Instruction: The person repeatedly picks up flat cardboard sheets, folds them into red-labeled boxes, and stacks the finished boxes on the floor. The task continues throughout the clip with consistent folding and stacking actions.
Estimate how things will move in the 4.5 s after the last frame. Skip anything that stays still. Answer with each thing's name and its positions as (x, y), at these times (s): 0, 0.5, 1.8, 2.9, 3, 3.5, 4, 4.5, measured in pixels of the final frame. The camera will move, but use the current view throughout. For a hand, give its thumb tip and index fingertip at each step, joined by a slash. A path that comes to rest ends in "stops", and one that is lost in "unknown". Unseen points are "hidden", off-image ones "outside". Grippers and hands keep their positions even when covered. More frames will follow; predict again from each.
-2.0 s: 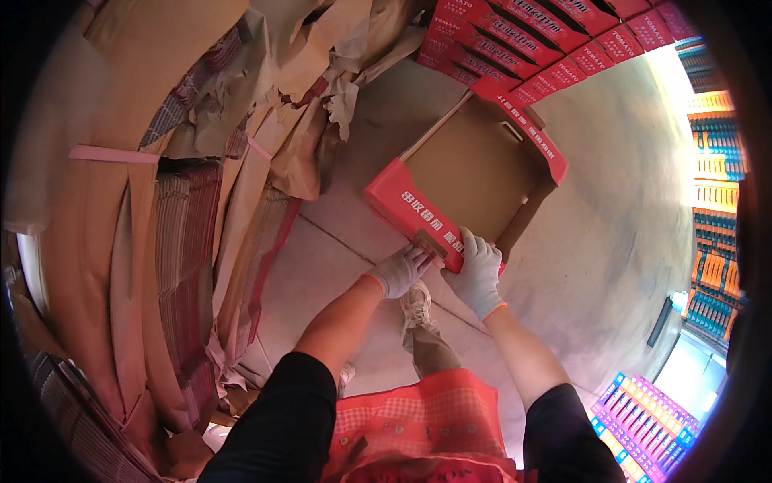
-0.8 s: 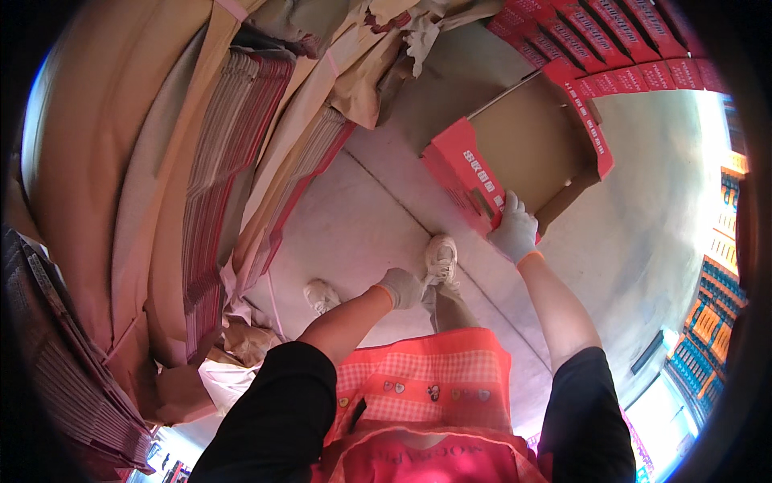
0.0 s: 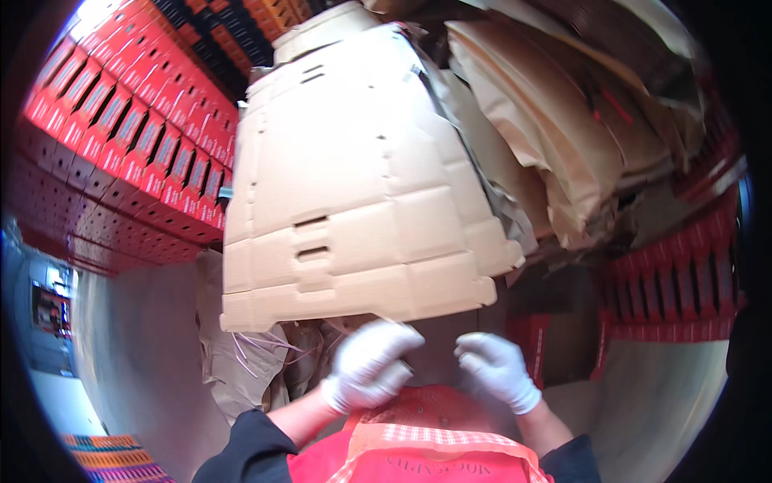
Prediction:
red cardboard tomato box: (350, 193) (343, 171) (306, 167) (295, 190) (302, 189) (341, 138) (241, 194) (203, 191)
left hand: (390, 358)/(399, 329) (251, 191)/(253, 193) (253, 201)/(248, 202) (303, 335)/(301, 322) (297, 314)/(292, 298) (285, 222)/(283, 211) (402, 269)/(380, 230) (303, 168)/(254, 80)
right hand: (469, 359)/(467, 346) (462, 153)/(477, 145) (419, 109)/(410, 98) (464, 264)/(428, 247) (460, 241)/(419, 222) (450, 111)/(443, 101) (237, 121)/(226, 95) (272, 46)/(248, 32)

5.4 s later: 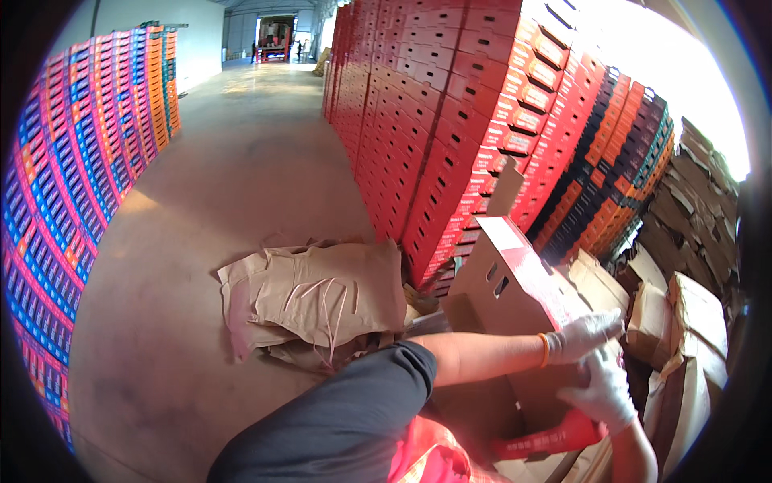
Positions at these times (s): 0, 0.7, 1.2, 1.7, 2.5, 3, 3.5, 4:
red cardboard tomato box: (525, 326) (577, 367) (590, 366) (594, 353) (522, 370) (544, 365) (514, 398) (530, 386)
left hand: (619, 335)/(616, 314) (549, 437)/(598, 398) (575, 457)/(606, 377) (559, 469)/(582, 415) (493, 350)/(516, 329) (496, 373)/(505, 361) (441, 433)/(442, 437) (493, 369)/(491, 350)
right hand: (582, 377)/(595, 351) (602, 418)/(610, 405) (596, 417)/(611, 405) (568, 381)/(569, 367) (568, 407)/(571, 397) (548, 428)/(560, 414) outside/(504, 481) (555, 437)/(560, 428)

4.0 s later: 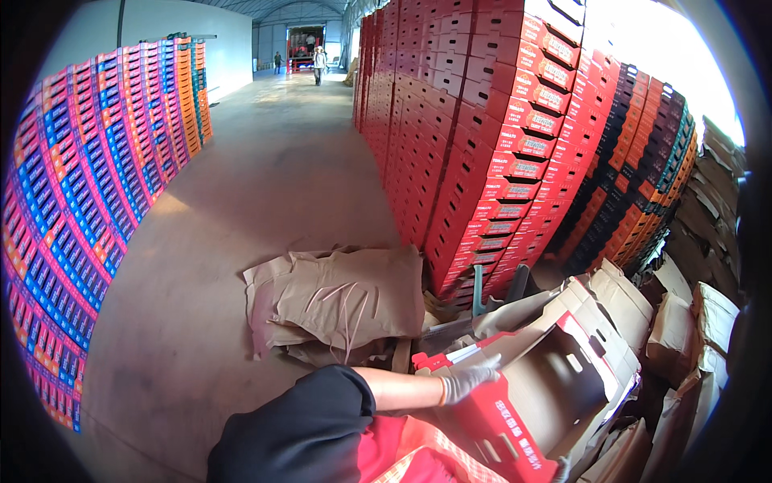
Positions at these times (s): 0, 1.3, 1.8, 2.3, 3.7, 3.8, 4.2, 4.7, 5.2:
red cardboard tomato box: (537, 398) (536, 350) (531, 349) (566, 356) (594, 368) (572, 368) (514, 359) hidden outside
left hand: (497, 377)/(498, 358) (575, 418)/(595, 380) (582, 416)/(599, 368) (488, 425)/(546, 377) (555, 452)/(585, 380) (520, 423)/(553, 361) (429, 376)/(442, 349) (384, 481)/outside outside
right hand: (558, 454)/(567, 445) (632, 381)/(634, 391) (611, 357)/(610, 362) (633, 380)/(642, 345) (568, 351)/(572, 346) (579, 335)/(581, 329) (473, 420)/(498, 383) unknown

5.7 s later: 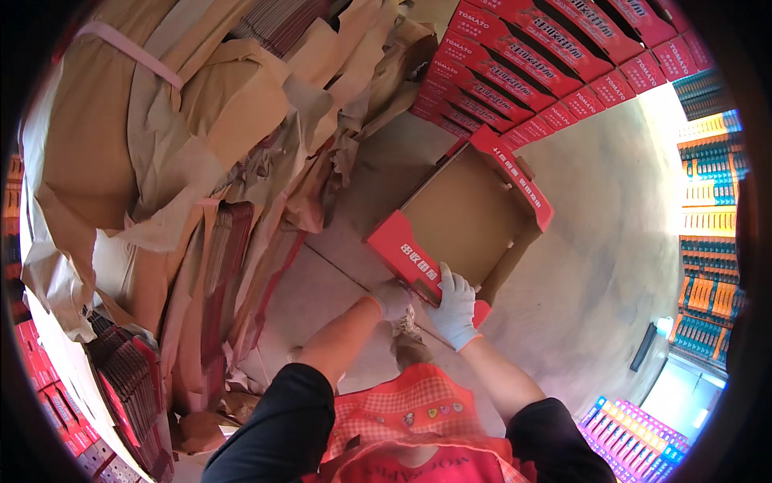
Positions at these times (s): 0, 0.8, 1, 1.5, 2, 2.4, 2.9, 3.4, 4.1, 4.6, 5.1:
red cardboard tomato box: (464, 223) (287, 398) (287, 398) (287, 398) hidden hidden hidden hidden hidden hidden hidden
red cardboard tomato box: (66, 368) (66, 368) (66, 368) (88, 317) (78, 336) (69, 363) (69, 415) (79, 394) hidden hidden hidden
left hand: (404, 302)/(404, 295) (280, 477)/(259, 459) (121, 437)/(97, 444) (91, 384)/(103, 378) (94, 378)/(86, 370) (130, 437)/(112, 429) (142, 482)/(143, 473) (133, 455)/(117, 440) (114, 434)/(100, 410) unknown
right hand: (425, 303)/(444, 263) (308, 383)/(305, 350) (84, 367)/(75, 349) (74, 242)/(77, 183) (80, 332)/(68, 292) (51, 272)/(42, 288) (121, 468)/(107, 444) (103, 403)/(75, 377) unknown

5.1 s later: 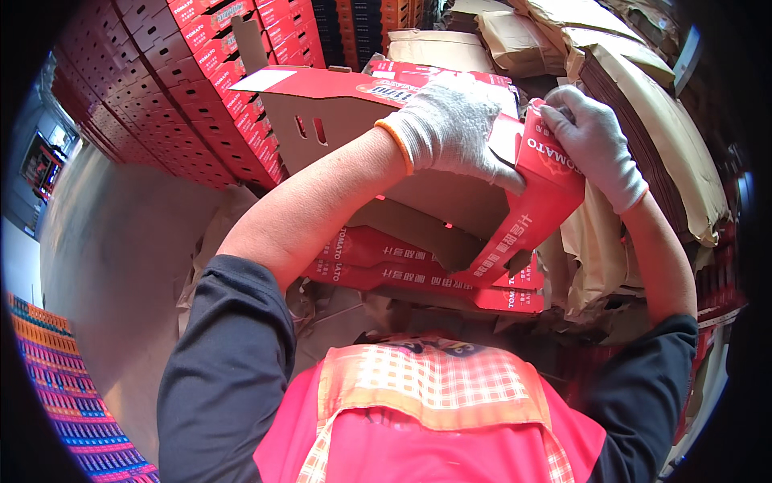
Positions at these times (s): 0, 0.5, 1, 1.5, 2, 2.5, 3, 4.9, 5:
red cardboard tomato box: (416, 169) (403, 153) (434, 153) (497, 134) (497, 124) (477, 127) (440, 186) (449, 160) (436, 177)
left hand: (510, 193)/(494, 119) (505, 215)/(487, 137) (376, 308)/(378, 206) (513, 250)/(522, 157) (567, 256)/(503, 138) (517, 249)/(447, 157) (372, 255)/(381, 219) (461, 295)/(474, 286) (466, 314)/(479, 301)
right hand: (535, 106)/(545, 101) (486, 111)/(491, 118) (504, 113)/(500, 77) (555, 166)/(546, 161) (524, 170)/(535, 164) (471, 39)/(475, 41) (522, 173)/(520, 169) (517, 180)/(497, 129) (493, 188)/(469, 144)

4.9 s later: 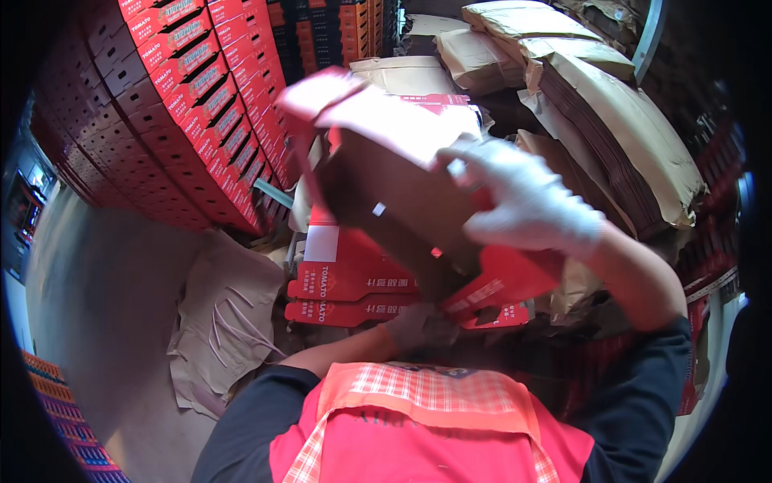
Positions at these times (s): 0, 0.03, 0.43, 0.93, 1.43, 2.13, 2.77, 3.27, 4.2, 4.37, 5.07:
red cardboard tomato box: (416, 193) (405, 211) (395, 207) (387, 206) (398, 224) (477, 182) (462, 170) (382, 191) (583, 416) (563, 412) (546, 407)
left hand: (444, 319)/(456, 308) (451, 336)/(462, 322) (500, 252)/(474, 156) (491, 247)/(455, 182) (393, 157)/(402, 117) (506, 285)/(521, 211) (541, 293)/(499, 201) (332, 281)/(317, 245) (474, 412)/(485, 407) (482, 417)/(491, 413) (485, 417)/(488, 415)
right hand: (482, 207)/(458, 160) (459, 218)/(433, 178) (477, 148)/(488, 124) (494, 152)/(510, 160) (443, 211)/(429, 156) (559, 174)/(552, 173) (457, 202)/(458, 189) (399, 276)/(385, 217) (539, 436)/(579, 428) (514, 430)/(546, 423) (501, 422)/(526, 414)

